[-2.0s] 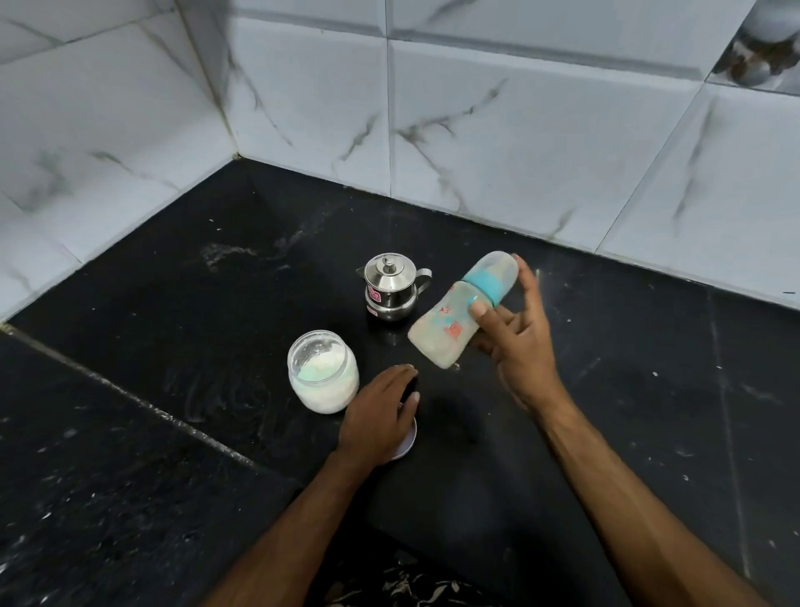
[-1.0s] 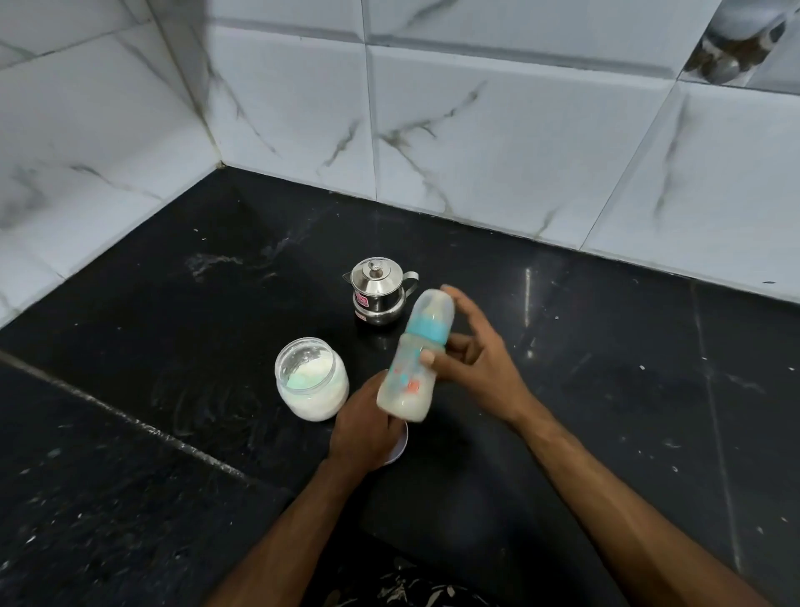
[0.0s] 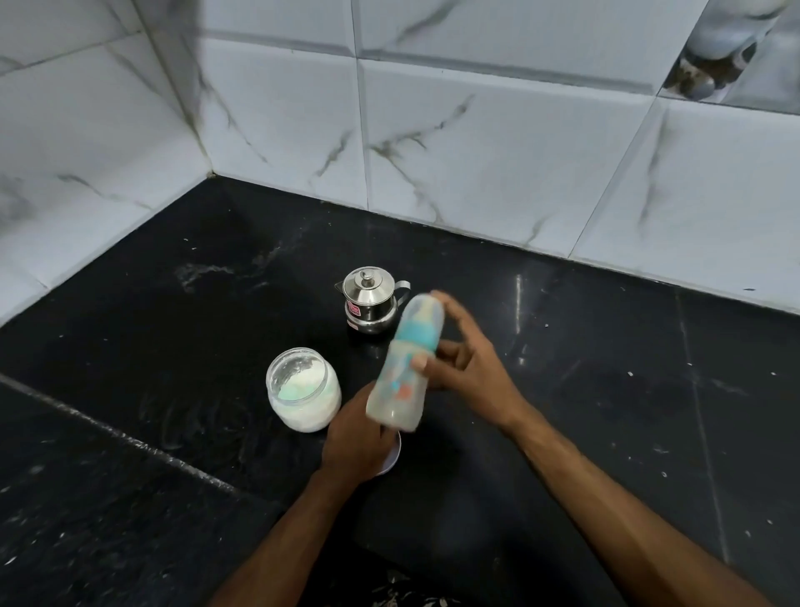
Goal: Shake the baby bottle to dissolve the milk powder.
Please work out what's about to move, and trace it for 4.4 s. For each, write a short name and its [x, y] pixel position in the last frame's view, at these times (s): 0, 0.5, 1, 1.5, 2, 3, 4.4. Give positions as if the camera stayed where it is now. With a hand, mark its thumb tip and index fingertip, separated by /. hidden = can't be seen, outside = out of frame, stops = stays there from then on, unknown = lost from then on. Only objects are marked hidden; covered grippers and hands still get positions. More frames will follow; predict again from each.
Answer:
baby bottle with blue collar: [406, 362] [396, 390] [432, 327] [427, 333] [396, 389] [435, 331] [422, 347]
right hand: [415, 360]/[433, 296] [401, 395]/[409, 319] [441, 323]/[469, 273] [433, 334]/[462, 281] [404, 388]/[416, 318] [440, 334]/[469, 287] [432, 344]/[458, 290]

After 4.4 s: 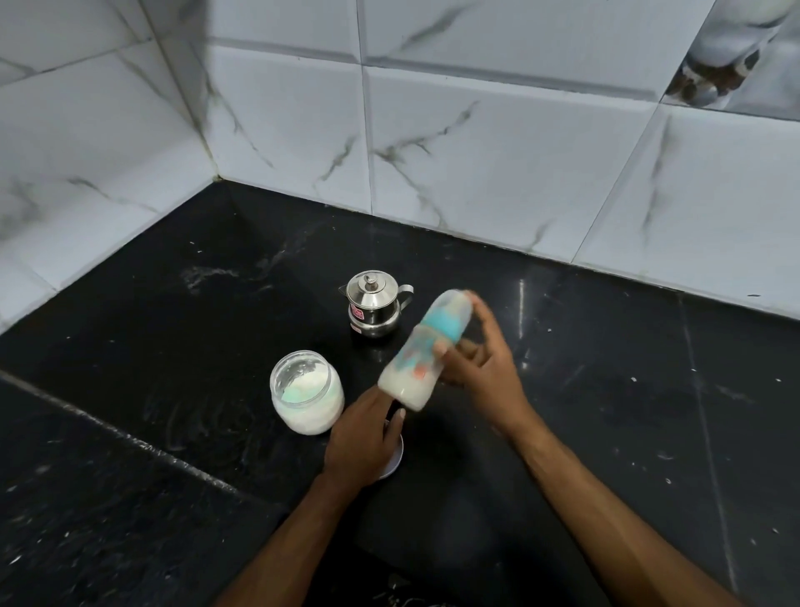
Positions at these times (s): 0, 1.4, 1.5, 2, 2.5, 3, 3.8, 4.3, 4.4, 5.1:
baby bottle with blue collar: [425, 350] [393, 402] [405, 374] [432, 331] [394, 394] [429, 341] [438, 327] [390, 398] [395, 383] [395, 403]
left hand: [401, 412]/[399, 392] [400, 435]/[405, 402] [401, 425]/[408, 397] [402, 413]/[400, 390] [402, 427]/[410, 391] [400, 412]/[395, 388] [401, 409]/[397, 389] [401, 436]/[406, 400] [402, 433]/[411, 399] [413, 427]/[409, 394]
right hand: [435, 348]/[462, 294] [401, 402]/[411, 329] [410, 376]/[431, 308] [437, 334]/[466, 286] [401, 393]/[413, 323] [438, 340]/[463, 289] [443, 327]/[470, 286] [398, 394]/[413, 326] [402, 382]/[419, 316] [401, 403]/[410, 331]

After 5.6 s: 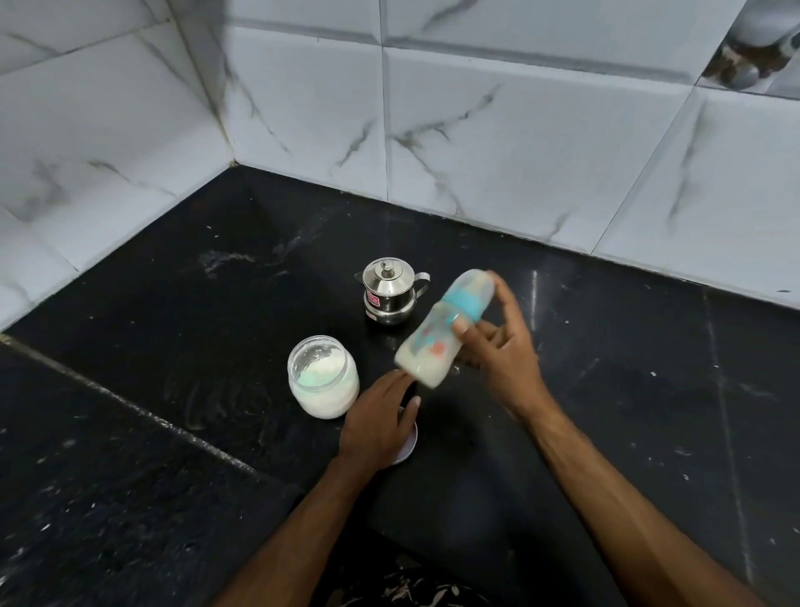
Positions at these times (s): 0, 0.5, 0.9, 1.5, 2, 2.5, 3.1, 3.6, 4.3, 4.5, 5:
baby bottle with blue collar: [445, 328] [437, 339] [418, 357] [418, 357] [442, 315] [440, 337] [415, 369] [446, 318] [433, 334] [417, 361] [418, 367]
right hand: [455, 324]/[482, 276] [447, 338]/[472, 286] [427, 357]/[451, 294] [424, 361]/[445, 297] [441, 326]/[472, 256] [454, 332]/[475, 291] [422, 368]/[439, 306] [458, 313]/[482, 269] [442, 331]/[467, 276] [427, 358]/[446, 295] [426, 366]/[441, 299]

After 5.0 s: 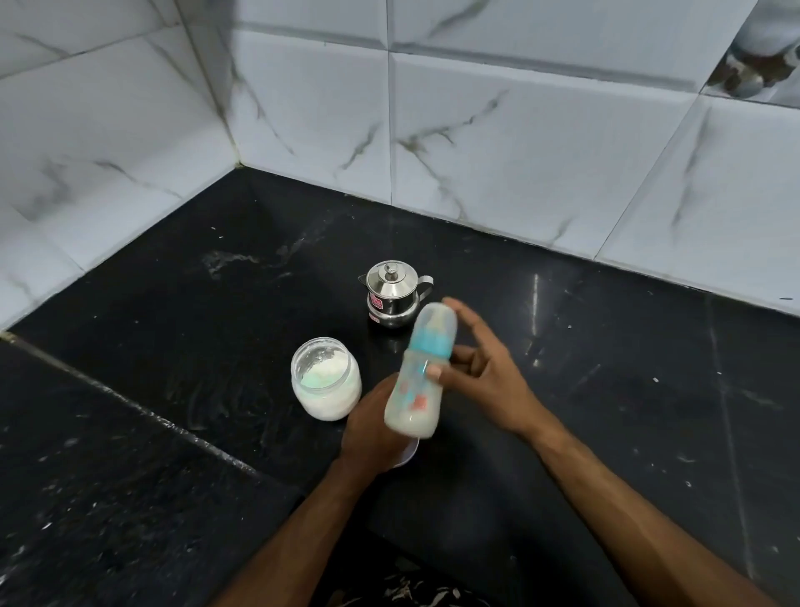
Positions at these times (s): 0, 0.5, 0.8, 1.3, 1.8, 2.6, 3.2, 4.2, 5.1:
baby bottle with blue collar: [421, 370] [446, 328] [442, 335] [428, 347] [415, 382] [441, 339] [414, 377] [414, 379] [426, 348]
right hand: [429, 370]/[445, 302] [454, 328]/[481, 279] [452, 331]/[478, 283] [440, 344]/[460, 288] [422, 381]/[437, 312] [453, 333]/[478, 283] [422, 374]/[439, 307] [425, 374]/[442, 310] [436, 344]/[461, 291]

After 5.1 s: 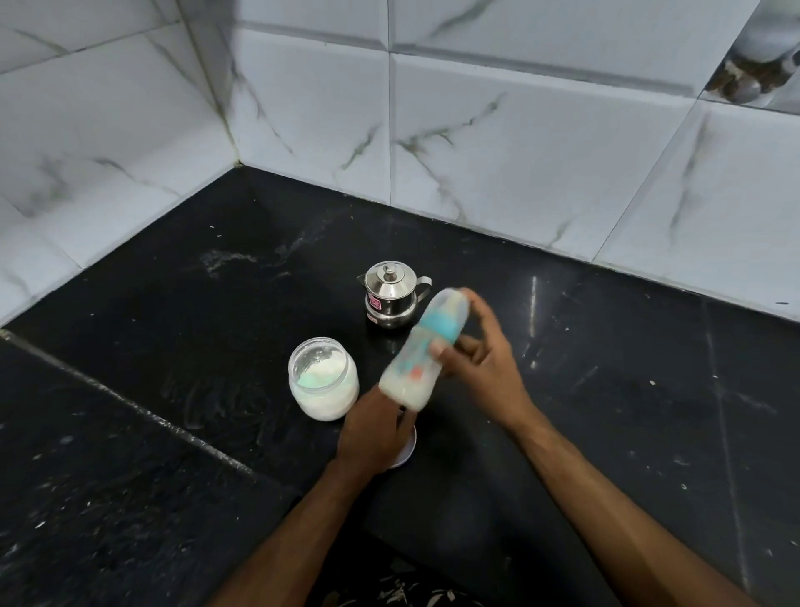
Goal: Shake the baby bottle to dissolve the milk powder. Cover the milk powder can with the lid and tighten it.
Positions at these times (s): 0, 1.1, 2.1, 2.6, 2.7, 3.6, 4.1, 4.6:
baby bottle with blue collar: [424, 349] [432, 340] [460, 288] [433, 314] [433, 314] [426, 319] stops
round lavender lid: [404, 447] [404, 447] [404, 447] [404, 447] [404, 447] [404, 447] [389, 446] [386, 440]
left hand: [411, 409]/[414, 381] [414, 407]/[415, 385] [414, 402]/[412, 377] [414, 400]/[413, 375] [414, 400]/[413, 375] [406, 379]/[408, 365] [415, 463]/[388, 396] [388, 421]/[392, 407]
right hand: [434, 344]/[460, 293] [444, 335]/[468, 283] [453, 301]/[505, 229] [429, 331]/[453, 257] [431, 332]/[452, 260] [456, 359]/[482, 313] [436, 424]/[439, 397] [380, 469]/[400, 384]

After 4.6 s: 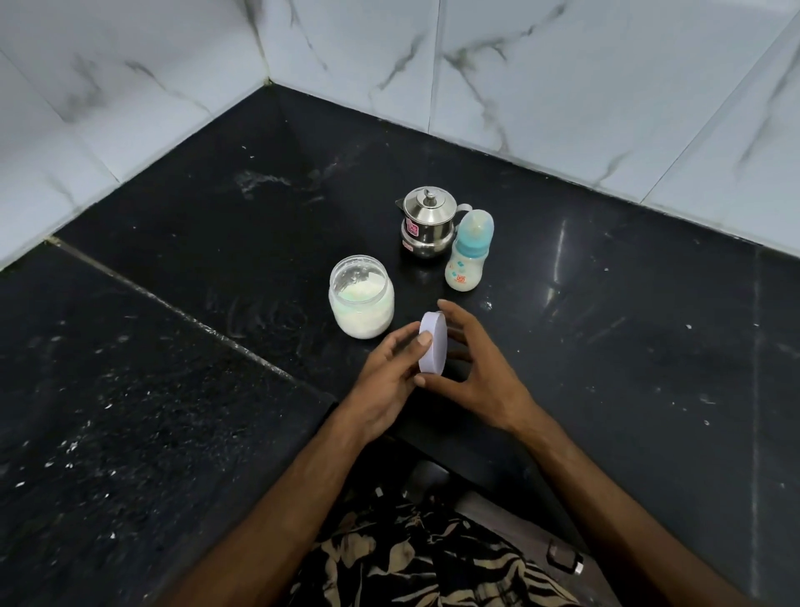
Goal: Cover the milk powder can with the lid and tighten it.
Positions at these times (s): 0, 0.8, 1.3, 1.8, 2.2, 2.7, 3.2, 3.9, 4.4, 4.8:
round lavender lid: [432, 343] [360, 268] [352, 279] stops
left hand: [428, 335]/[429, 327] [373, 323]/[320, 269] [382, 316]/[342, 266] stops
right hand: [417, 378]/[438, 304] [368, 300]/[332, 237] [358, 309]/[328, 253] [351, 310]/[332, 251] [338, 312]/[347, 252] [359, 306]/[325, 255] [343, 308]/[333, 253] [336, 294]/[363, 253] [336, 275]/[359, 234] [342, 282]/[347, 233]

